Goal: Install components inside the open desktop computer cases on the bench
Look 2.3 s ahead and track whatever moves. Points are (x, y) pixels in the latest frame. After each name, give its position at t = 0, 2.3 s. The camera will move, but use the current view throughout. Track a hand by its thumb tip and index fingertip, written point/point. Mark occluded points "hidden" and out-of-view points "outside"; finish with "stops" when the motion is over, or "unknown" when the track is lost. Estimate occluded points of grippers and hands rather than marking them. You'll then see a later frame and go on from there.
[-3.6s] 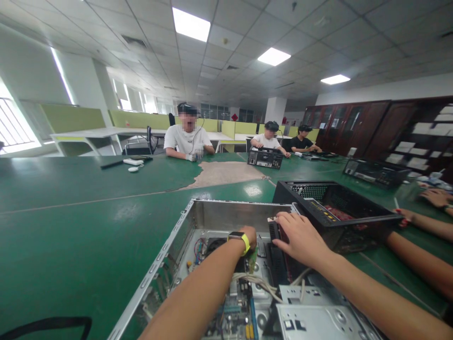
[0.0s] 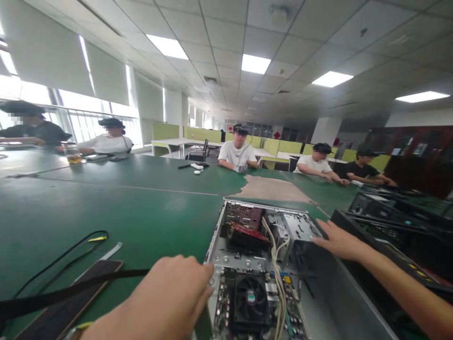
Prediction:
left hand: (207, 291)/(202, 295) (250, 267)/(252, 264)
right hand: (311, 238)/(312, 221) (272, 277)/(268, 272)

